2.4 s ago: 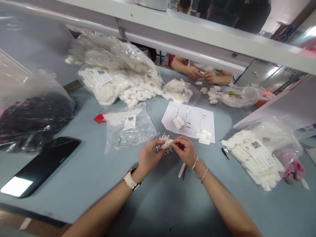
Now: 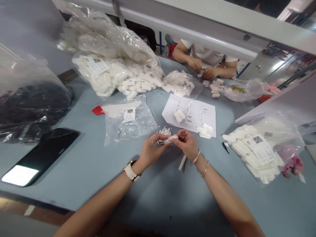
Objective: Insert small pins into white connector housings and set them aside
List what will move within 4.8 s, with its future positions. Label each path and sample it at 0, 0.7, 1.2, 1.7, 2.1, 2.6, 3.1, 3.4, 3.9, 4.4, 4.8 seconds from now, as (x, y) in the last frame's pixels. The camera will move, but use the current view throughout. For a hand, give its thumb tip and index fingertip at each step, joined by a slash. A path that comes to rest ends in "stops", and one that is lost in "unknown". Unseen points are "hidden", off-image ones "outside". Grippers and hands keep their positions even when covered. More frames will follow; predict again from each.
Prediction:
white connector housing: (170, 140) (171, 140) (171, 140) (175, 146) stops
white pen-shaped pick tool: (183, 162) (183, 162) (183, 162) (204, 149) (189, 136) (197, 141) (199, 145) (199, 145) (197, 144) (192, 143) (197, 146)
left hand: (171, 142)/(168, 139) (168, 144)/(170, 142) (170, 143)/(168, 141) (174, 148)/(172, 147) stops
right hand: (172, 139)/(178, 137) (168, 142)/(176, 137) (186, 159)/(179, 158) (201, 146)/(202, 148) (195, 130)/(193, 134) (186, 137)/(189, 141) (191, 140)/(191, 144) (189, 140)/(190, 144) (187, 139)/(189, 145) (183, 137)/(186, 145) (183, 141)/(186, 145)

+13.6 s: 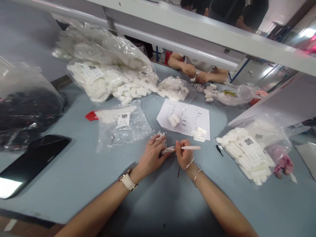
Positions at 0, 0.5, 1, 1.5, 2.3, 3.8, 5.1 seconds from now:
white pen-shaped pick tool: (188, 148) (189, 147) (184, 150) (185, 149) (188, 147) (185, 151) (180, 152)

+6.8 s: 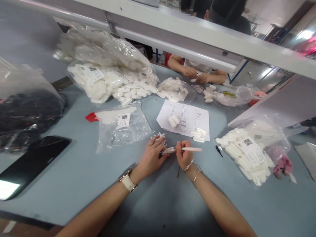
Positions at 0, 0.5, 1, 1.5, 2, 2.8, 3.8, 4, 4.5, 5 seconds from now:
white pen-shaped pick tool: (189, 149) (186, 150) (186, 149) (187, 149) (188, 146) hidden (195, 148) (191, 151) (189, 153) (188, 155)

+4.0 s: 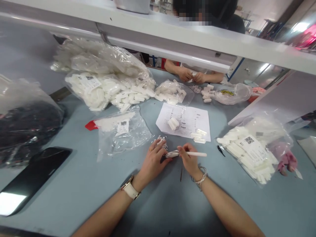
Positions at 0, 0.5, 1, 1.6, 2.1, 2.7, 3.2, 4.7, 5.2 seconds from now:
white pen-shaped pick tool: (192, 153) (190, 155) (189, 157) (191, 156) (189, 154) (184, 154) (190, 157) (190, 152) (186, 153)
right hand: (179, 146)/(182, 154) (176, 148)/(181, 157) (176, 149)/(182, 157) (176, 149)/(181, 155) (176, 148)/(178, 155) (171, 146)/(177, 155) (177, 147)/(180, 157) (177, 143)/(180, 153) (174, 144)/(180, 153)

